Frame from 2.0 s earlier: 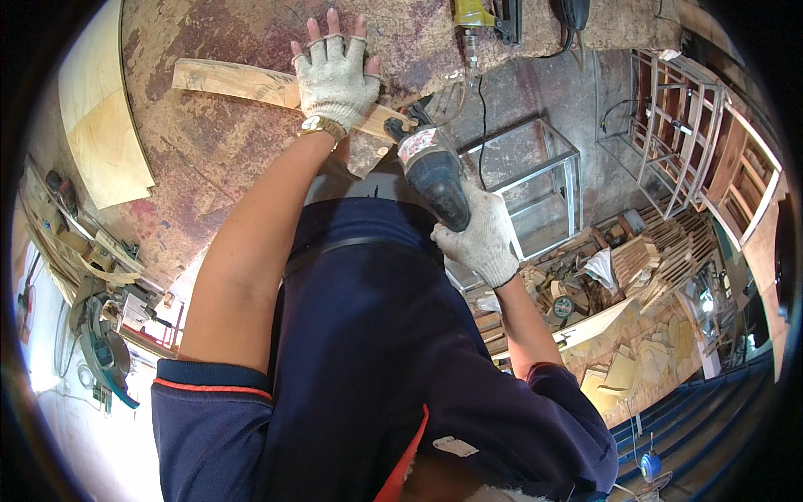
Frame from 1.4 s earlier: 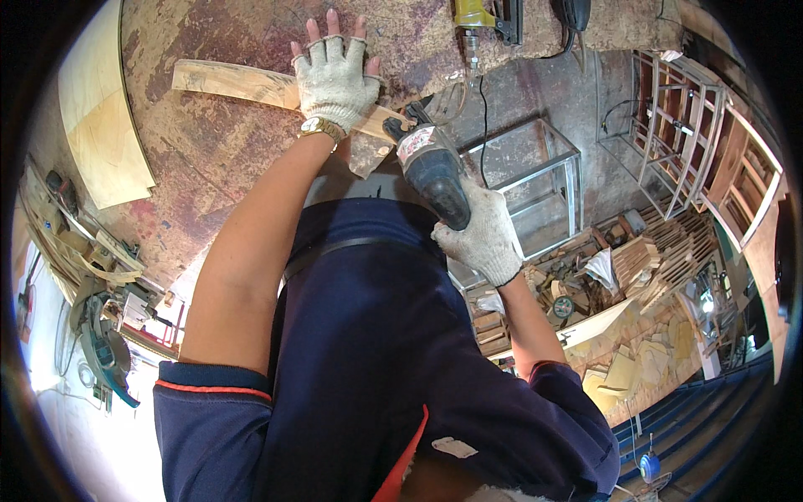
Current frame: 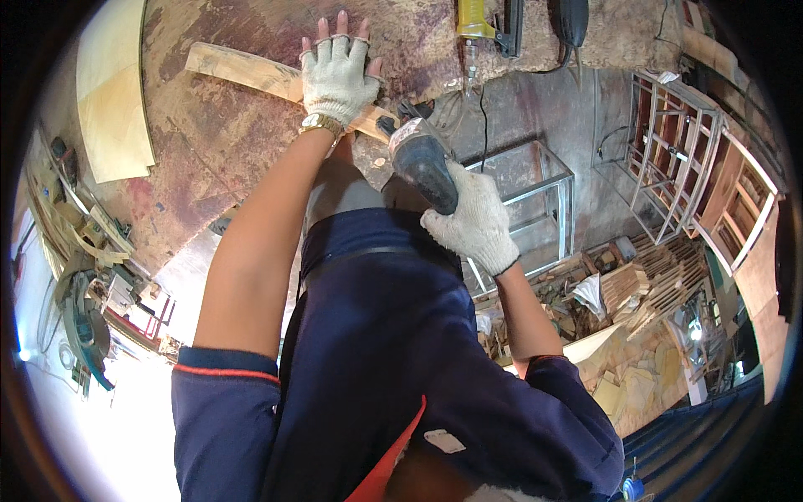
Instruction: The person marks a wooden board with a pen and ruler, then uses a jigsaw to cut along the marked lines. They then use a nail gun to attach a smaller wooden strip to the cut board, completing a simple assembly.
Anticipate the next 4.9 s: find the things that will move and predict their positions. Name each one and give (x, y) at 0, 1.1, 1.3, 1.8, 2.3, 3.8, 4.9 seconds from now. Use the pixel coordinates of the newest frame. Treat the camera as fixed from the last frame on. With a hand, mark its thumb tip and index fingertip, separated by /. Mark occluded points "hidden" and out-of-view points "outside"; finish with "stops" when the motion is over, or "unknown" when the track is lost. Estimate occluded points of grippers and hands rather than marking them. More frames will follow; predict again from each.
blue and black jigsaw: (419, 158) (645, 80) (639, 55) (640, 44) (646, 54) stops
wooden strip with rounded end: hidden (296, 68) (296, 68) (296, 68) (287, 59) outside (248, 13)
notched plywood board: (113, 90) (113, 90) (113, 90) (113, 90) (113, 90) (106, 77) (73, 102)
right hand: (425, 211)/(443, 169) (662, 92)/(657, 77) (658, 70)/(649, 56) (654, 55)/(638, 42) (642, 76)/(621, 58) (329, 58)/(338, 58) (311, 88)/(310, 84)

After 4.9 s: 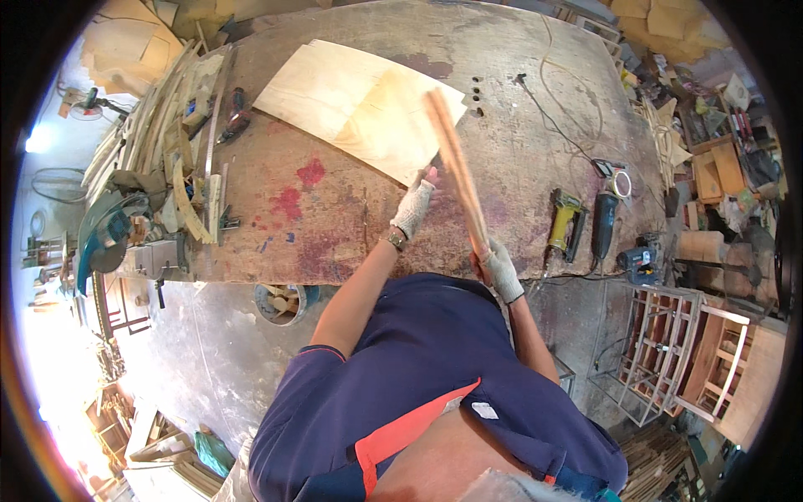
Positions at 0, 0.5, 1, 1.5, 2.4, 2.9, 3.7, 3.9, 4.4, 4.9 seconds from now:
wooden strip with rounded end: (457, 176) (337, 192) (343, 255) (354, 253) (325, 253) stops
pale wooden strip: (462, 173) (471, 169) (528, 157) stops
notched plywood board: (361, 107) (363, 116) (363, 116) (374, 120) (379, 141) (384, 143) (386, 146) (387, 147) (388, 145) (366, 126)
left hand: (430, 171)/(436, 174) (329, 175)/(327, 171) (360, 247)/(348, 235) (400, 224)/(388, 212) (380, 220)/(363, 213) (383, 215)/(370, 198) (384, 215)/(366, 204) (383, 216)/(368, 201) (382, 214)/(371, 205) (375, 216)/(363, 212)
right hand: (479, 242)/(469, 241) (475, 205)/(484, 214) (491, 173)/(511, 151) (447, 113)/(461, 92) (437, 137)/(453, 116) (441, 131)/(449, 115) (443, 131)/(450, 115) (443, 131)/(450, 114) (443, 132)/(450, 116) (435, 135)/(445, 115)

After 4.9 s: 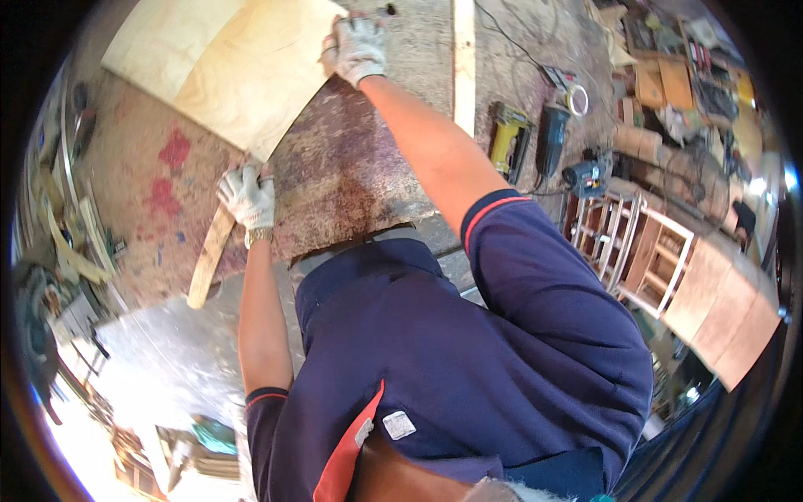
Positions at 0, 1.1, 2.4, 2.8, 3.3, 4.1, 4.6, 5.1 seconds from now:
notched plywood board: (228, 60) (230, 39) stops
yellow and black nail gun: (509, 141) (492, 161) (484, 182) (474, 165) (348, 184) (345, 191) (365, 195) (381, 196)
small strip of nails: hidden hidden hidden hidden (267, 167) (93, 203) hidden hidden
left hand: (266, 166)/(251, 166) (330, 168)/(330, 151) (410, 236)/(414, 203) (363, 191)/(359, 151) (244, 163)/(263, 139) (85, 205)/(86, 204) (32, 202)/(35, 199) (54, 197)/(53, 205)
right hand: (327, 42)/(340, 15) (482, 143)/(481, 138) (501, 152)/(472, 155) (494, 129)/(468, 124) (330, 155)/(345, 134) (344, 182)/(359, 167) (364, 192)/(372, 172) (375, 195)/(396, 170)

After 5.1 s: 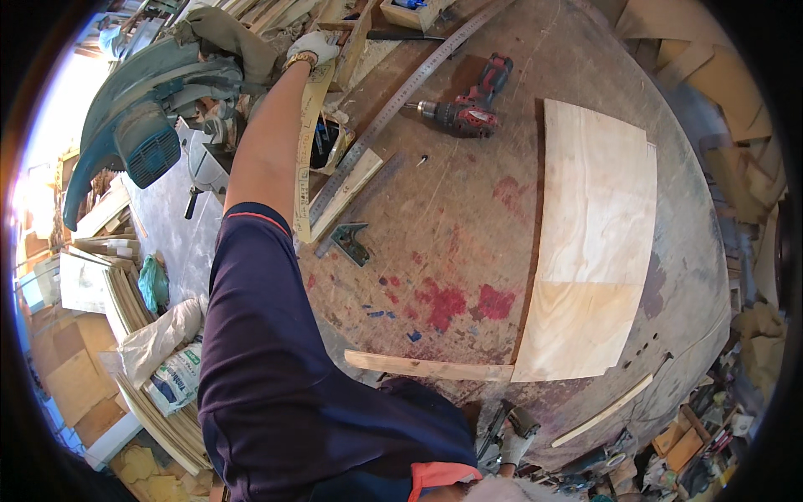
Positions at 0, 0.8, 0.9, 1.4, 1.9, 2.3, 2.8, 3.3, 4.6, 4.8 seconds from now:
yellow and black nail gun: (507, 427) (503, 421) (503, 419) (540, 477) (538, 499) (535, 493) (513, 493) (489, 452) (503, 457) (487, 478)
silver strip of nails: hidden (408, 158) (450, 258) (502, 443) (534, 489) hidden hidden hidden hidden hidden
left hand: (332, 45)/(319, 44) (405, 159)/(408, 145) (446, 253)/(450, 245) (511, 444)/(519, 437) (528, 487)/(537, 484) (526, 498)/(532, 491) (535, 476)/(544, 457) (489, 392)/(495, 390) (525, 438)/(524, 427) (513, 442)/(511, 432)
right hand: (504, 419)/(523, 415) (501, 412)/(513, 411) (498, 411)/(509, 412) (549, 483)/(551, 456) (548, 497)/(545, 475) (552, 492)/(544, 475) (550, 454)/(533, 456) (498, 433)/(495, 419) (523, 448)/(515, 431) (484, 464)/(486, 451)

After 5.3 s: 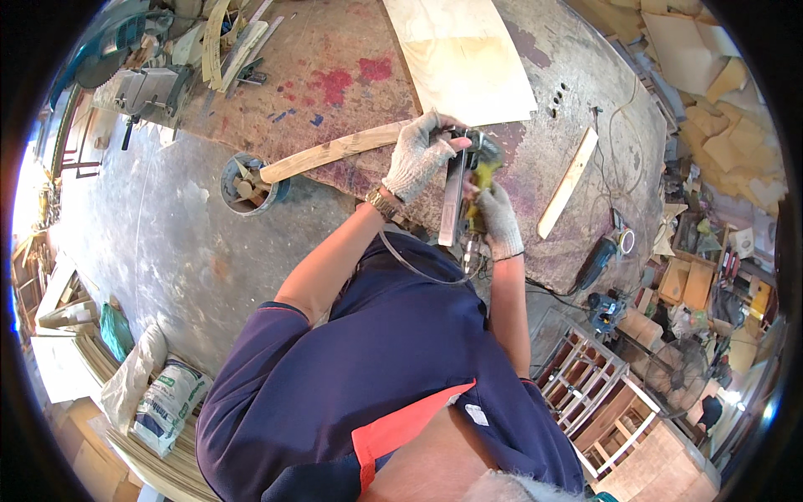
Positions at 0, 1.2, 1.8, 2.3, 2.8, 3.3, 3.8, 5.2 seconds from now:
notched plywood board: (459, 53) (468, 80) hidden hidden hidden (472, 98) (474, 97) (466, 83)
yellow and black nail gun: (467, 179) (520, 195) (520, 195) (520, 195) (520, 195) (520, 195) (520, 195) (508, 199)
left hand: (462, 142)/(452, 133) (425, 145)/(415, 131) (422, 144)/(415, 131) (422, 145)/(416, 130) (421, 144)/(422, 129) stops
right hand: (471, 181)/(469, 174) (428, 130)/(451, 100) unknown

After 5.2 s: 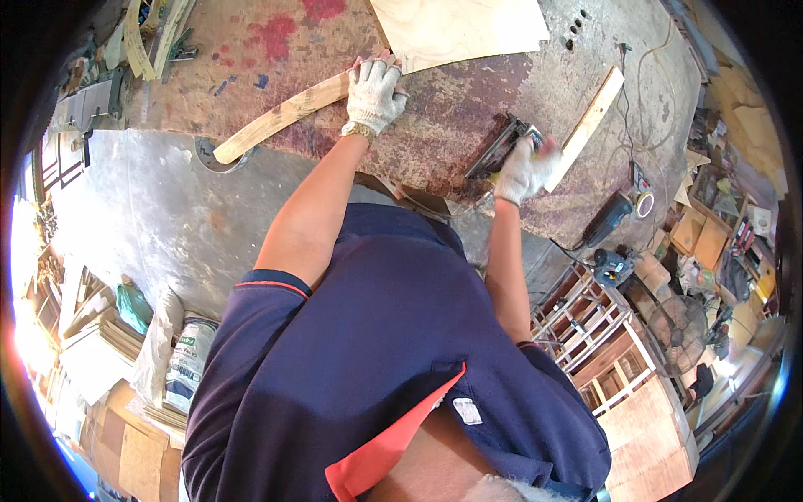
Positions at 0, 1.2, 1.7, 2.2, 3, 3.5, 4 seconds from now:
yellow and black nail gun: (508, 148) (428, 94) (423, 86) (431, 88) (431, 74) (438, 78) (428, 83)
right hand: (525, 136)/(542, 136) (422, 102)/(447, 77) (421, 97)/(445, 74) (426, 96)/(449, 76) (424, 83)/(443, 68) (438, 87)/(447, 79) (427, 96)/(440, 90)

